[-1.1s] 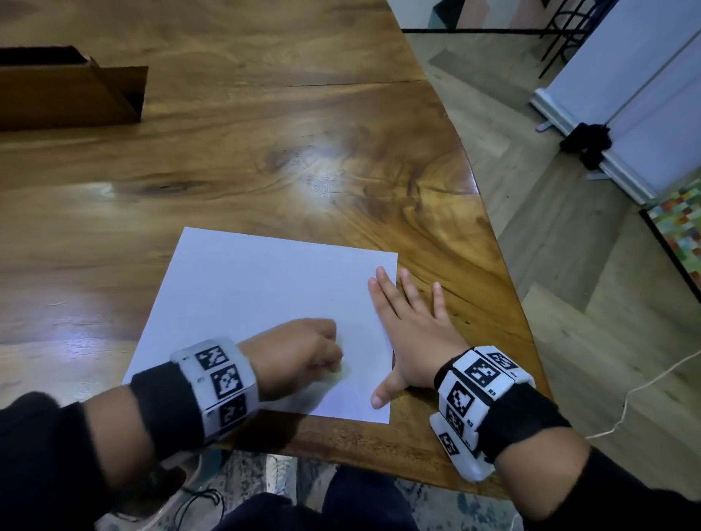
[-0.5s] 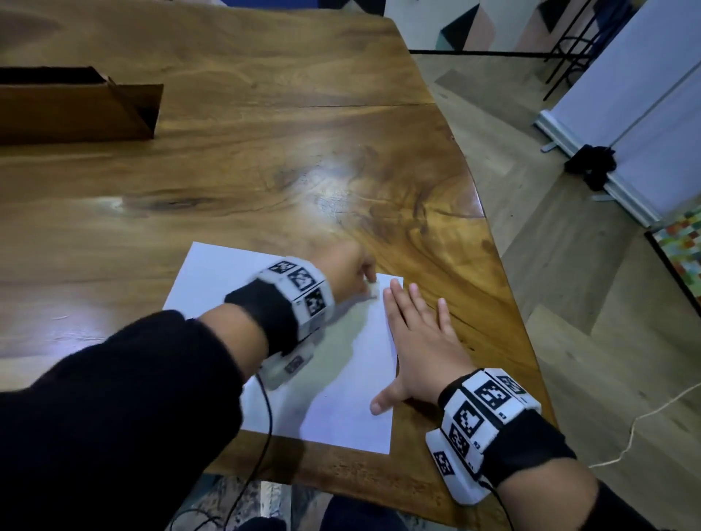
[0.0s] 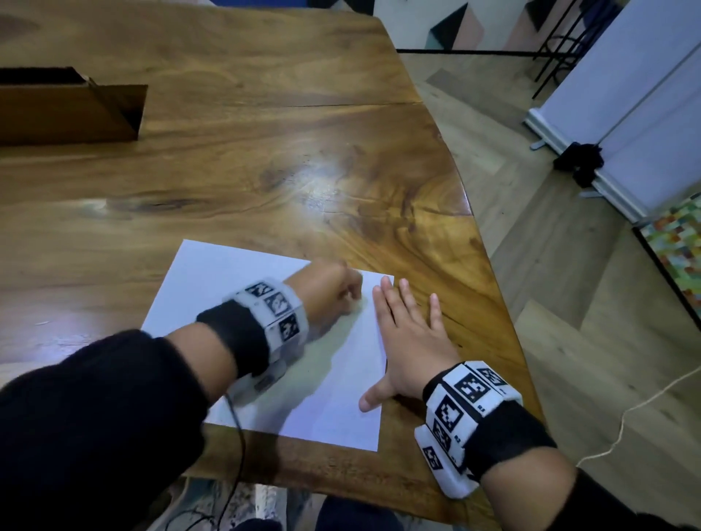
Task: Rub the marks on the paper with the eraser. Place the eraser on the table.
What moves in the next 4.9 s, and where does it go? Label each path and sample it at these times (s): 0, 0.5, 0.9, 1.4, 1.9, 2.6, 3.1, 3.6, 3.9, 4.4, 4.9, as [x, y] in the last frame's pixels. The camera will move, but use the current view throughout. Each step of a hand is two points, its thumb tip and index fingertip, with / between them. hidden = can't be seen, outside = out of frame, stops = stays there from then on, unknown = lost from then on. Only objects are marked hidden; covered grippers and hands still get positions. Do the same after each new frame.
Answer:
small white eraser: [355, 304] [355, 317] [350, 341] [351, 320] [361, 333] [346, 375] [339, 367] [275, 233] [266, 236] stops
white sheet of paper: [274, 339] [274, 339] [274, 339] [274, 339] [274, 339] [274, 339] [274, 339] [274, 339] [274, 339] [269, 378] [241, 408]
left hand: [351, 306]/[357, 300] [348, 314]/[355, 312] [348, 338]/[354, 335] [342, 317]/[351, 314] [356, 327]/[359, 324] [337, 376]/[345, 371] [341, 362]/[344, 355] [275, 234]/[273, 227] [249, 236]/[246, 223] [172, 418]/[155, 347] [128, 475]/[88, 458]
right hand: [355, 410]/[379, 283] [355, 408]/[378, 283] [354, 409]/[378, 282] [354, 405]/[379, 282] [354, 394]/[379, 280] [356, 398]/[378, 281] [358, 400]/[377, 282] [372, 424]/[379, 297] [369, 420]/[378, 295] [354, 370]/[374, 289] [360, 354]/[356, 310]

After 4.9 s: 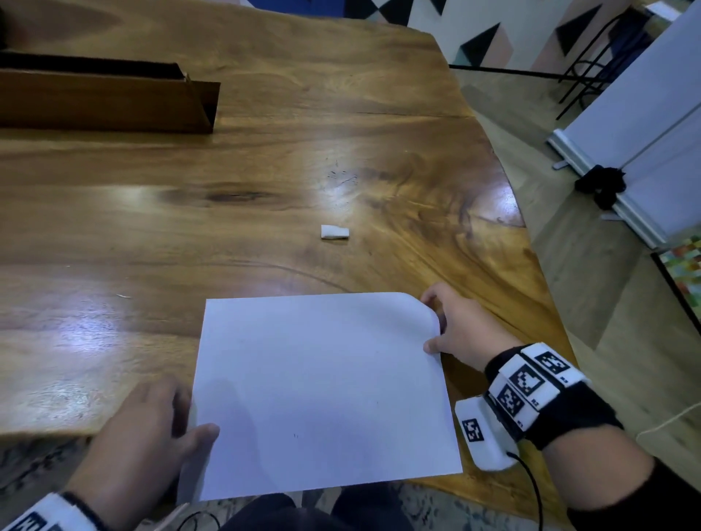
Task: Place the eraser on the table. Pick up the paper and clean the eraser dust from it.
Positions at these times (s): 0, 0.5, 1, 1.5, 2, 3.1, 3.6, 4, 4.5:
white sheet of paper: [322, 389] [308, 443] outside outside outside outside outside outside outside
left hand: [217, 442]/[186, 422] [190, 468]/[189, 468] outside outside outside outside outside outside outside
right hand: [425, 348]/[421, 307] [402, 346]/[386, 301] [283, 386]/[246, 325] [83, 486]/outside [112, 465]/[81, 474] outside outside outside outside/[81, 522]

